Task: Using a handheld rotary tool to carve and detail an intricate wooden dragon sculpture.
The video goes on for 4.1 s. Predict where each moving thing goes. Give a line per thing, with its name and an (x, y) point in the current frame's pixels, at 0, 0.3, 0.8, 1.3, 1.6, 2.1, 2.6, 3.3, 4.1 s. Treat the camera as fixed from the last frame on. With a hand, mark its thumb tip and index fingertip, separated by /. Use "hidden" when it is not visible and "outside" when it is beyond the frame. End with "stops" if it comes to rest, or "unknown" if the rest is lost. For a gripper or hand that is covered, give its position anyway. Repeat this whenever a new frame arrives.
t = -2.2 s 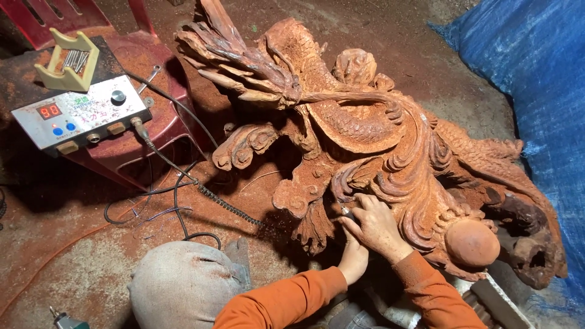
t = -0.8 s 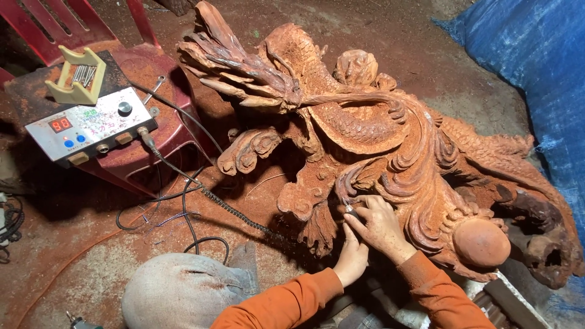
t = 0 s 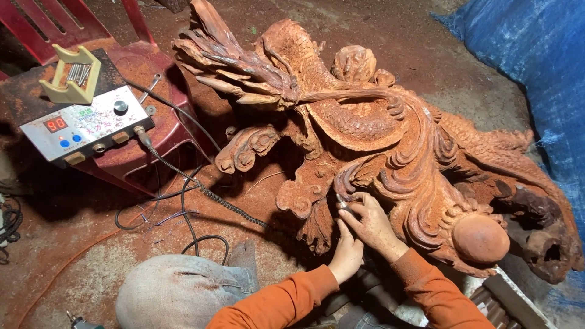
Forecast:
black handheld rotary carving tool: (355, 221) (355, 223) (358, 227) (357, 226) (357, 226) (338, 226) (333, 223) (334, 223) (367, 240)
left hand: (359, 239)/(336, 220) (358, 240)/(337, 220) (360, 246)/(342, 223) (356, 246)/(341, 222) (354, 247)/(342, 219) (339, 239)/(347, 215) (333, 234)/(344, 210) (331, 234)/(343, 211) (365, 252)/(373, 228)
right hand: (342, 215)/(346, 211) (343, 216)/(343, 210) (347, 220)/(351, 217) (347, 219)/(354, 218) (348, 218)/(352, 214) (347, 215)/(337, 217) (342, 209)/(331, 210) (343, 210)/(333, 214) (372, 228)/(363, 241)

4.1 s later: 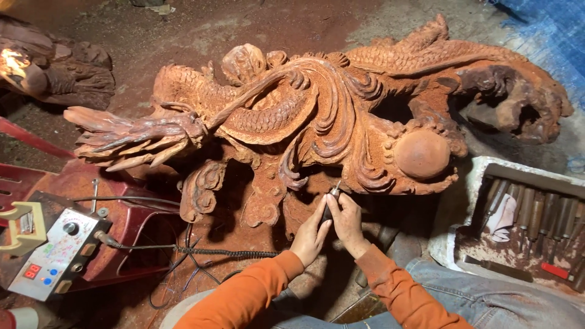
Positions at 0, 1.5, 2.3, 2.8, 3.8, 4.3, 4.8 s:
black handheld rotary carving tool: (327, 210) (335, 209) (333, 202) (329, 201) (331, 202) (329, 203) (355, 226)
left hand: (328, 222)/(326, 195) (337, 218)/(332, 192) (334, 212)/(331, 185) (331, 209)/(330, 182) (330, 211)/(335, 185) (326, 214)/(331, 187) (359, 237)/(351, 214)
right hand: (325, 196)/(328, 211) (333, 192)/(333, 199) (337, 184)/(336, 202) (334, 182)/(333, 202) (339, 185)/(334, 197) (337, 190)/(333, 200) (346, 211)/(349, 213)

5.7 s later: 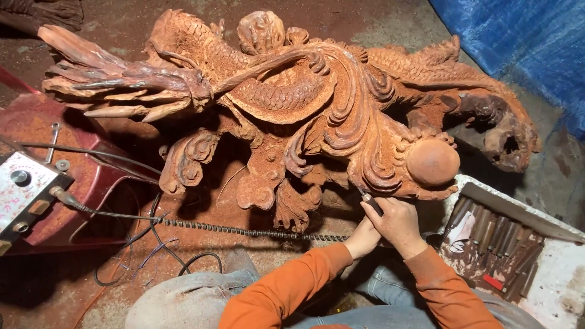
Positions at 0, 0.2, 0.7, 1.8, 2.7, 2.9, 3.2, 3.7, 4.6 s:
left hand: (386, 224)/(387, 207) (388, 224)/(389, 210) (392, 226)/(393, 217) (385, 225)/(389, 213) (383, 221)/(383, 206) (381, 220)/(380, 203) (379, 219)/(377, 200) (381, 219)/(379, 197) (371, 215)/(369, 194)
right hand: (364, 205)/(375, 203) (363, 205)/(376, 204) (362, 205)/(374, 204) (361, 201)/(370, 202) (359, 199)/(371, 204) (356, 198)/(367, 203) (356, 197)/(367, 202) (356, 196)/(369, 203) (354, 193)/(361, 196)

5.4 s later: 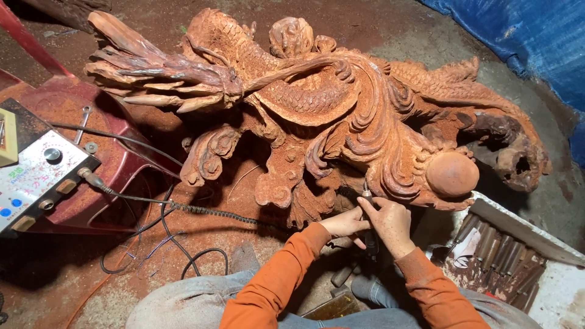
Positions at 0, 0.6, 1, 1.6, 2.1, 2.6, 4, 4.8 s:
black handheld rotary carving tool: (370, 221) (367, 223) (366, 223) (360, 221) (357, 219) (354, 214) (366, 224) (367, 225)
right hand: (360, 200)/(367, 206) (361, 195)/(368, 199) (360, 195)/(369, 200) (360, 191)/(369, 196) (362, 192)/(366, 196) (361, 189)/(365, 190) (361, 200)/(366, 202) (366, 208)/(371, 208)

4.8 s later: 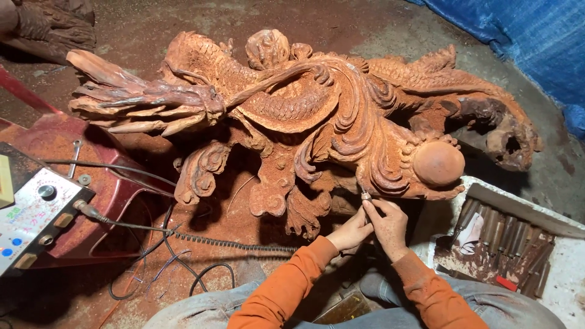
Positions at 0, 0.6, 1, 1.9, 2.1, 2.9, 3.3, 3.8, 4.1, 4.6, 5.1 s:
black handheld rotary carving tool: (368, 219) (369, 224) (369, 226) (369, 227) (369, 227) (368, 228) (368, 227) (360, 226) (349, 228) stops
left hand: (375, 227)/(374, 200) (373, 230)/(373, 214) (372, 233)/(371, 221) (373, 235)/(368, 227) (373, 236)/(369, 228) (373, 236)/(370, 224) (373, 235)/(371, 222) (366, 235)/(361, 208) (351, 232)/(351, 214) (353, 223)/(352, 221) (356, 224)/(353, 225)
right hand: (365, 203)/(371, 202) (367, 207)/(372, 204) (368, 207)/(372, 206) (368, 207)/(365, 207) (369, 207)/(365, 208) (369, 207)/(364, 208) (368, 206)/(364, 208) (360, 209)/(354, 210) (348, 217)/(348, 212) (349, 209)/(348, 210) (349, 211)/(349, 209)

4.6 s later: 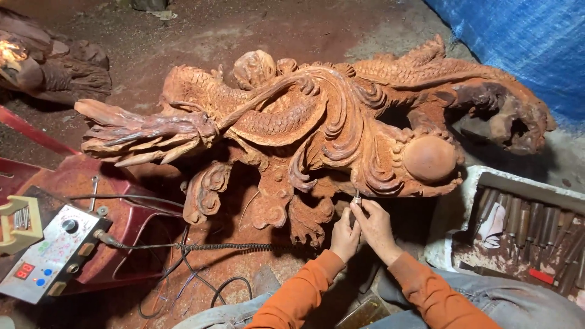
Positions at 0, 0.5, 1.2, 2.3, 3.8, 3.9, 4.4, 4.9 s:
black handheld rotary carving tool: (355, 219) (355, 221) (360, 219) (383, 227) (382, 221) (384, 221) (383, 218) (340, 212)
left hand: (357, 218)/(358, 217) (360, 218)/(359, 220) (364, 217)/(366, 219) (388, 230)/(385, 225) (389, 225)/(387, 213) (390, 224)/(387, 214) (389, 227)/(385, 213) (347, 220)/(345, 224)
right hand: (352, 205)/(353, 206) (353, 207)/(354, 205) (356, 204)/(358, 209) (382, 213)/(382, 209) (382, 208)/(384, 204) (386, 207)/(387, 204) (392, 205)/(381, 205) (357, 200)/(338, 208)

